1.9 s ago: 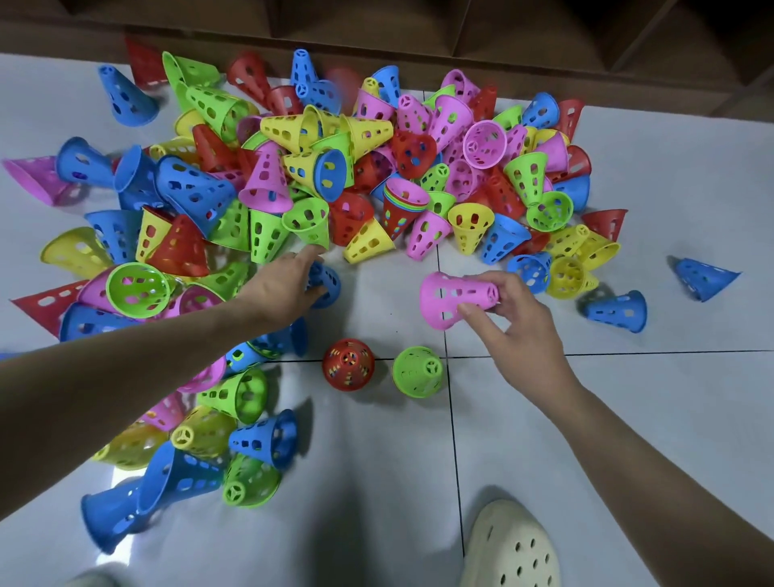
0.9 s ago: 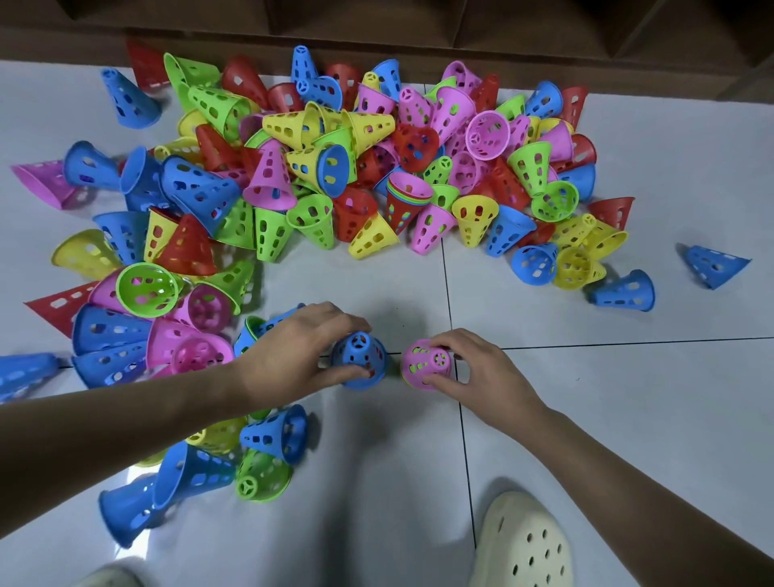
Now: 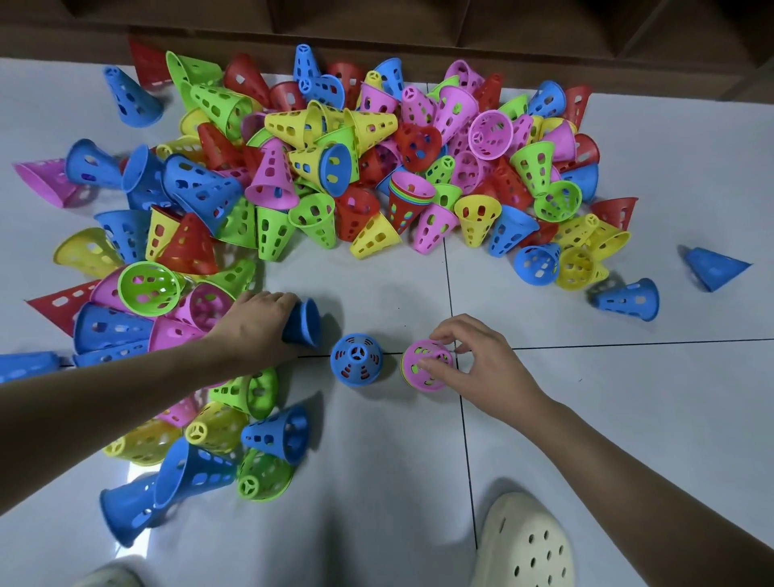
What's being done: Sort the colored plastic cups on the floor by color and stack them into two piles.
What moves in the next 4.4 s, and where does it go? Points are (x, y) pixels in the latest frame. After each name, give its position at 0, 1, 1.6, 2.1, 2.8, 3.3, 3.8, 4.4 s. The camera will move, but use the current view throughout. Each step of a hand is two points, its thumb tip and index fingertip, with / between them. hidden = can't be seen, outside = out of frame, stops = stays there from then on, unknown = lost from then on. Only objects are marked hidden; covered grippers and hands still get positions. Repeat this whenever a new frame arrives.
blue perforated cup: (301, 323) (353, 348) (359, 360) (356, 361) (356, 361) (356, 361) hidden hidden
blue perforated cup: (536, 263) (536, 263) (522, 290) (487, 309) (427, 366) (420, 370) stops
blue perforated cup: (256, 345) (256, 345) (256, 345) (259, 339) (261, 333) (283, 305) (336, 359) (349, 368)
green perforated cup: (263, 327) (263, 327) (263, 327) (272, 327) (282, 327) (328, 301) stops
blue perforated cup: (278, 434) (278, 434) (278, 434) (278, 434) (278, 434) (278, 434) (260, 438) (347, 464)
left hand: (313, 345)/(300, 307) (344, 364)/(362, 323) (361, 376)/(371, 333) (319, 342)/(310, 320) (282, 357)/(268, 301) (310, 330)/(282, 294) (354, 364)/(349, 336) (354, 382)/(371, 340)
right hand: (424, 364)/(432, 346) (506, 288)/(532, 267) (512, 284)/(530, 284) (480, 312)/(489, 299) (425, 379)/(436, 343) (355, 503)/(345, 456) (272, 444)/(276, 410) (356, 487)/(359, 457)

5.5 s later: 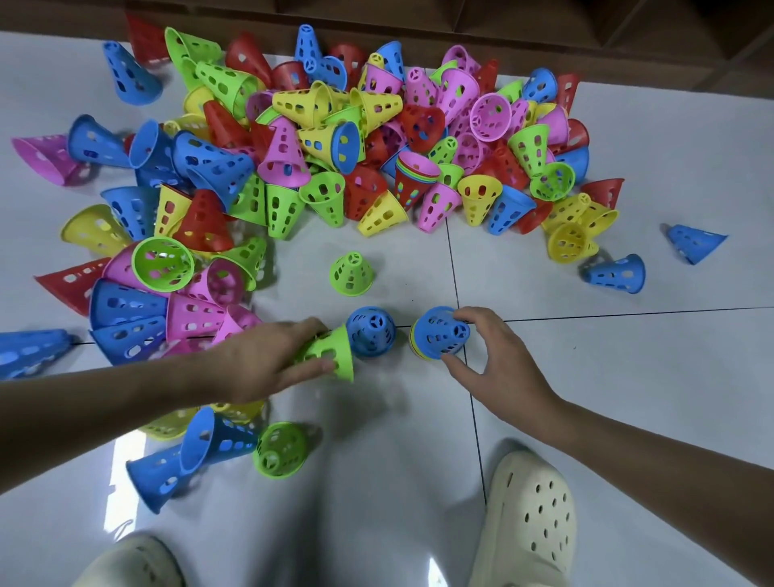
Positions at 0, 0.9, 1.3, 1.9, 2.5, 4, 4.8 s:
green perforated cup: (329, 352) (369, 331) (369, 331) (369, 331) hidden hidden hidden
yellow perforated cup: (242, 410) (242, 410) (235, 400) (280, 340) (371, 332) (347, 322) (347, 322)
green perforated cup: (281, 449) (281, 449) (270, 459) (322, 418) (463, 328) (423, 328) (423, 328)
blue perforated cup: (216, 438) (216, 438) (216, 438) (216, 438) (216, 438) (211, 414) (331, 337)
pink perforated cup: (185, 381) (185, 381) (185, 381) (185, 381) hidden (174, 376) (223, 330)
left hand: (333, 365)/(325, 344) (321, 337)/(327, 315) (239, 437)/(246, 388) (280, 339)/(259, 334) (379, 342)/(370, 306) (168, 411)/(176, 366) (238, 350)/(241, 311)
right hand: (448, 356)/(454, 321) (361, 415)/(357, 396) (280, 478)/(258, 438) (335, 436)/(327, 389) (466, 337)/(474, 306) (210, 434)/(241, 381) (350, 358)/(347, 338)

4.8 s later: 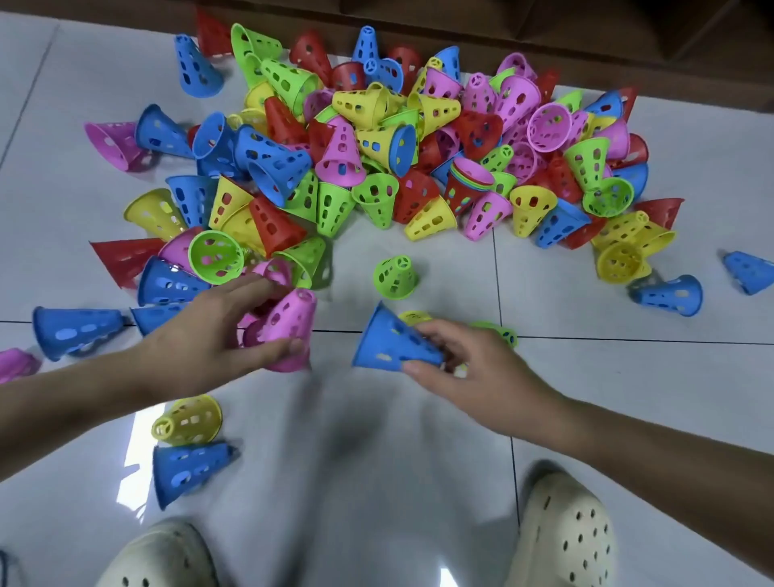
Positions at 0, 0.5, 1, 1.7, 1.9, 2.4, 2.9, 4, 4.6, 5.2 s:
blue perforated cup: (394, 343) (546, 337) (510, 345) (484, 345) (484, 345) (484, 345) (484, 345) hidden hidden hidden
pink perforated cup: (288, 327) (418, 331) (420, 338) (413, 338) (413, 338) (413, 338) (413, 338) (413, 338) hidden hidden
yellow perforated cup: (189, 420) (189, 420) (189, 420) (189, 420) (189, 420) (223, 417) (332, 384) (361, 371) (432, 336) (417, 336)
blue perforated cup: (189, 470) (189, 470) (189, 470) (189, 470) (189, 470) (220, 461) (325, 434) (510, 338) (494, 349) (486, 343)
left hand: (299, 348)/(298, 308) (425, 356)/(436, 306) (419, 350)/(425, 312) (254, 420)/(265, 363) (232, 457)/(228, 371) (233, 484)/(234, 397) (337, 402)/(326, 375) (362, 376)/(362, 345) (431, 341)/(433, 303) (309, 332)/(295, 314)
right hand: (406, 365)/(404, 345) (543, 358)/(548, 325) (513, 354)/(519, 326) (429, 373)/(432, 371) (349, 413)/(348, 402) (330, 420)/(331, 412) (337, 405)/(347, 419) (528, 326)/(538, 300) (516, 345)/(520, 326) (431, 285)/(428, 258)

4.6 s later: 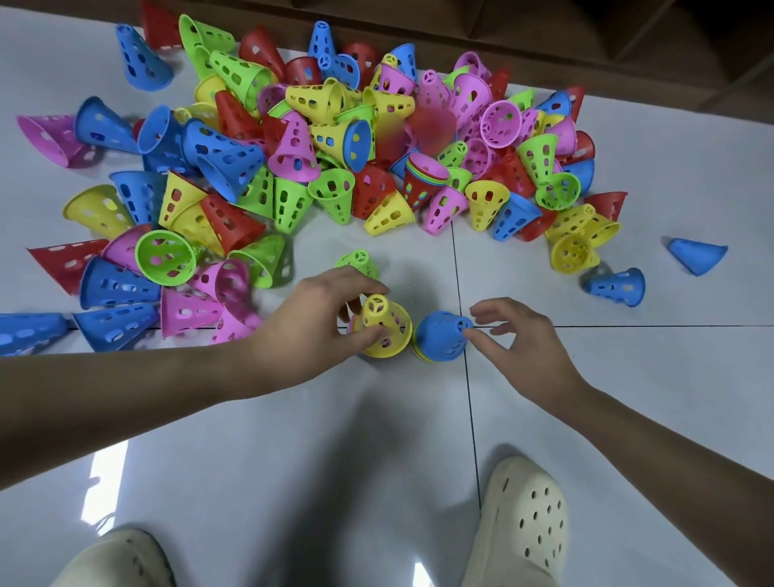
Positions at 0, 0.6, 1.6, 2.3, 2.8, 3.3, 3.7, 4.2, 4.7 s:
green perforated cup: (357, 264) (357, 264) (440, 233) (461, 324) (450, 321) (436, 319) (424, 316) stops
pink perforated cup: (236, 323) (231, 324) (319, 298) (373, 327) (354, 332) stops
pink perforated cup: (189, 311) (189, 311) (189, 311) (189, 311) (189, 311) (186, 316) (173, 339) (154, 292) (282, 298)
pink perforated cup: (225, 281) (225, 281) (225, 281) (225, 281) (225, 281) (225, 281) (208, 286) (240, 283) (433, 263)
left hand: (383, 330)/(385, 294) (262, 326)/(248, 309) (316, 302)/(312, 283) (363, 338)/(369, 304) (204, 316)/(196, 289) (186, 345)/(189, 291) (181, 360)/(171, 327) (178, 309)/(155, 296) (306, 320)/(302, 281)
right hand: (469, 333)/(472, 314) (386, 277)/(384, 251) (447, 232)/(452, 212) (472, 325)/(478, 295) (326, 300)/(327, 282) (247, 279)/(243, 240) (203, 295)/(209, 269) (249, 299)/(253, 269) (428, 293)/(439, 247)

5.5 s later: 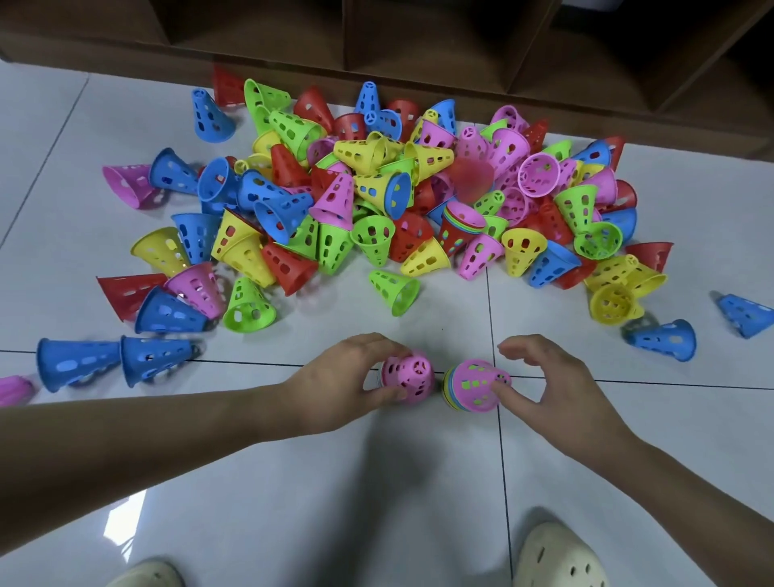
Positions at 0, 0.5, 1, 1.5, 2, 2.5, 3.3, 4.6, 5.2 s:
pink perforated cup: (476, 385) (457, 382) (457, 382) (457, 382) (457, 382) (457, 382) (457, 382) hidden hidden
blue perforated cup: (75, 362) (75, 362) (82, 355) (152, 343) (198, 349) (189, 307) (383, 356) (300, 352) (300, 352)
blue perforated cup: (155, 358) (155, 358) (155, 358) (216, 358) (240, 390) (273, 321) (503, 347) (468, 375) (468, 375)
pink perforated cup: (14, 390) (14, 390) (14, 390) (14, 390) (14, 390) (14, 390) (14, 390) (14, 390) outside
green perforated cup: (248, 306) (248, 306) (248, 306) (248, 306) (248, 306) (248, 306) (248, 306) (248, 306) (230, 310)
left hand: (408, 391)/(410, 351) (275, 349)/(267, 326) (87, 371)/(53, 336) (161, 365)/(142, 333) (214, 368)/(194, 346) (213, 316)/(219, 310) (397, 377)/(397, 334) (168, 356)/(158, 320) (10, 434)/outside
right hand: (495, 389)/(499, 355) (380, 328)/(377, 312) (239, 338)/(238, 318) (228, 360)/(225, 309) (241, 407)/(254, 372) (271, 335)/(284, 315) (516, 358)/(514, 339) (254, 327)/(260, 305) (246, 324)/(257, 301)

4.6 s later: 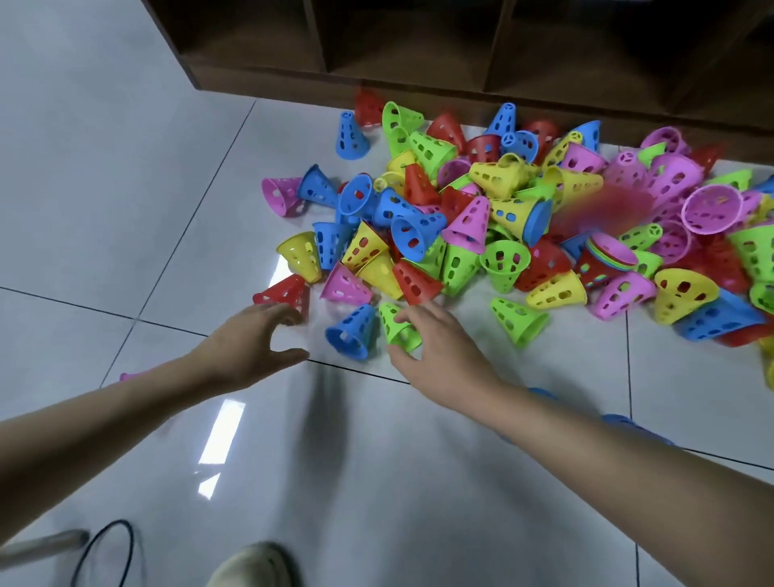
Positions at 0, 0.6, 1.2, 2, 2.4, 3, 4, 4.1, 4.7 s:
pink perforated cup: (128, 378) (168, 391) (310, 351) (552, 413) (544, 423) (537, 418) hidden hidden hidden
green perforated cup: (399, 327) (385, 328) (407, 330) (688, 387) (693, 454) (657, 454) stops
blue perforated cup: (353, 333) (353, 333) (353, 333) (353, 333) (353, 333) (354, 327) (551, 404) (555, 420) (535, 429)
green perforated cup: (519, 321) (519, 321) (519, 321) (519, 321) (519, 321) (519, 321) (566, 326) (598, 332) (656, 427)
left hand: (307, 358)/(300, 322) (175, 401)/(168, 380) (329, 349)/(319, 332) (559, 428)/(569, 383) (537, 427)/(551, 399) (364, 329)/(338, 321) (575, 432)/(570, 375) (582, 449)/(580, 392) (554, 452)/(574, 399)
right hand: (390, 344)/(395, 322) (374, 337)/(384, 315) (402, 348)/(409, 328) (666, 405)/(678, 353) (668, 461)/(690, 424) (556, 356)/(559, 332) (562, 350)/(577, 316) (591, 356)/(602, 319) (667, 454)/(681, 408)

